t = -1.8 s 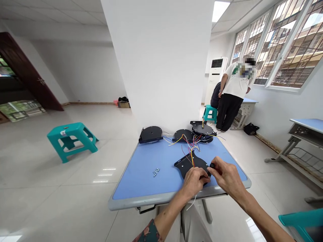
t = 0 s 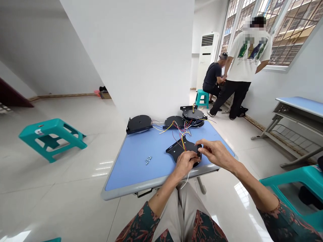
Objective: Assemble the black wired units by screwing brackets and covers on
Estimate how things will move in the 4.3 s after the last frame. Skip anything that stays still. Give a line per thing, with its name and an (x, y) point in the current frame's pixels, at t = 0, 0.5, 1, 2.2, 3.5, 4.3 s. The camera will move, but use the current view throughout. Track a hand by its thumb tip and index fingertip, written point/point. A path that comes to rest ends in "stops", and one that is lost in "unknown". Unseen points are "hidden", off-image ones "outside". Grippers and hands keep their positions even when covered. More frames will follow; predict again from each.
black wired unit with bracket: (183, 149) (183, 150) (186, 151) (185, 157) (189, 149) (184, 150)
black-handled screwdriver: (199, 147) (204, 150) (208, 152) (172, 152) hidden hidden
left hand: (198, 159)/(199, 162) (198, 159)/(200, 161) (191, 156)/(194, 156) (184, 164)/(186, 160) (182, 164)/(187, 158) (181, 166)/(182, 152)
right hand: (199, 148)/(196, 148) (200, 150)/(204, 153) (213, 142)/(215, 147) (161, 142)/(166, 149) (158, 152)/(159, 154) (187, 163)/(185, 166)

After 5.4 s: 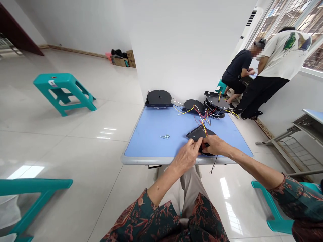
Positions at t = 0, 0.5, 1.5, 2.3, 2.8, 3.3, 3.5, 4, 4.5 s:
black-handled screwdriver: hidden hidden hidden hidden hidden hidden (233, 137) (218, 138) (215, 139)
left hand: (198, 150)/(203, 138) (198, 150)/(203, 138) (198, 152)/(203, 147) (196, 151)/(203, 145) stops
right hand: (204, 150)/(203, 151) (205, 150)/(203, 150) (205, 149)/(202, 150) (206, 151)/(203, 153) (208, 151)/(205, 154) (204, 148)/(205, 149) (237, 119)/(230, 131) (218, 126)/(215, 137) (215, 128)/(212, 139)

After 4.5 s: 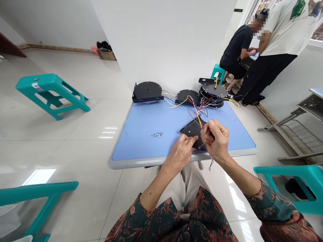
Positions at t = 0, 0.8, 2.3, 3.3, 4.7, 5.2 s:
black wired unit with bracket: (197, 134) (199, 134) (201, 133) (201, 133) (202, 133) (203, 135)
black-handled screwdriver: (210, 135) (206, 133) (213, 135) (212, 136) (217, 134) (220, 133)
left hand: (195, 147)/(199, 138) (202, 143)/(202, 147) (203, 146)/(202, 149) (204, 146)/(205, 147) (203, 144)/(205, 146) (202, 137)/(205, 141)
right hand: (209, 121)/(208, 134) (209, 125)/(198, 130) (215, 134)/(208, 133) (216, 133)/(212, 133) (211, 134)/(215, 136) (215, 130)/(222, 138)

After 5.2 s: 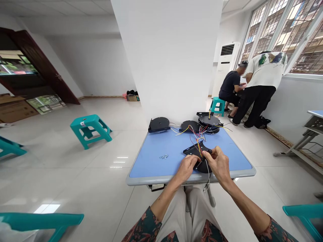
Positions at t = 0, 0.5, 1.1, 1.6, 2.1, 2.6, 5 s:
black wired unit with bracket: (200, 156) (198, 155) (201, 159) (199, 158) (186, 125) (187, 124) (189, 124)
black-handled screwdriver: (209, 153) (204, 155) (229, 156) (222, 159) (200, 135) (196, 134) (200, 142)
left hand: (197, 157)/(202, 162) (197, 158)/(199, 165) (183, 150)/(183, 147) (189, 150)/(186, 153) (177, 118)/(175, 123) (179, 117)/(179, 121) unknown
right hand: (204, 150)/(212, 157) (198, 154)/(201, 157) (220, 154)/(224, 158) (211, 156)/(215, 166) (193, 129)/(197, 131) (192, 127)/(194, 127) (193, 134)/(196, 138)

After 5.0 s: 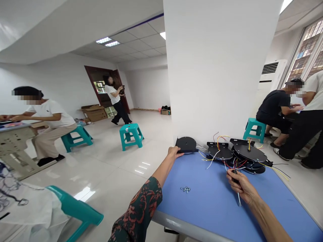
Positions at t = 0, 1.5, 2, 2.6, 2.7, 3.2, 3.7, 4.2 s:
black-handled screwdriver: (236, 184) (235, 181) (235, 180) (234, 180) (234, 179) (248, 185) (247, 184) (247, 189)
black bracket cover plate: hidden hidden (190, 143) (191, 161) (194, 172) (218, 202) (223, 204) (222, 200)
right hand: (226, 170)/(230, 175) (226, 171)/(228, 176) (225, 171)/(228, 176) (227, 172)/(225, 175) (229, 177)/(226, 177) (244, 187)/(238, 181) (245, 187)/(240, 180) (247, 191)/(241, 181)

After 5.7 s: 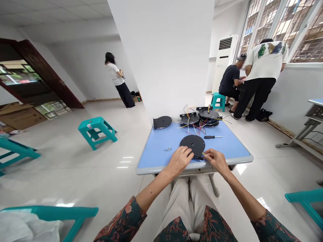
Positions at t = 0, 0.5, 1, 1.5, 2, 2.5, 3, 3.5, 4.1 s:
black bracket cover plate: (193, 146) (185, 145) (184, 137) (174, 136) stops
round gold disc with wires: (202, 154) (198, 147) (192, 148) (191, 148) (194, 148) (195, 150) stops
left hand: (190, 158)/(194, 157) (191, 156)/(191, 154) (178, 142)/(178, 141) (168, 141)/(169, 141) (168, 144)/(169, 145) (193, 151)/(199, 145) (200, 150)/(202, 150) (200, 150)/(204, 154) (197, 147)/(199, 148)
right hand: (205, 155)/(204, 155) (205, 155)/(202, 155) (206, 155)/(203, 155) (203, 147)/(195, 140) (204, 145)/(202, 145) (202, 149)/(199, 150) (201, 132)/(200, 136) (199, 125)/(197, 127) (203, 169)/(200, 174)

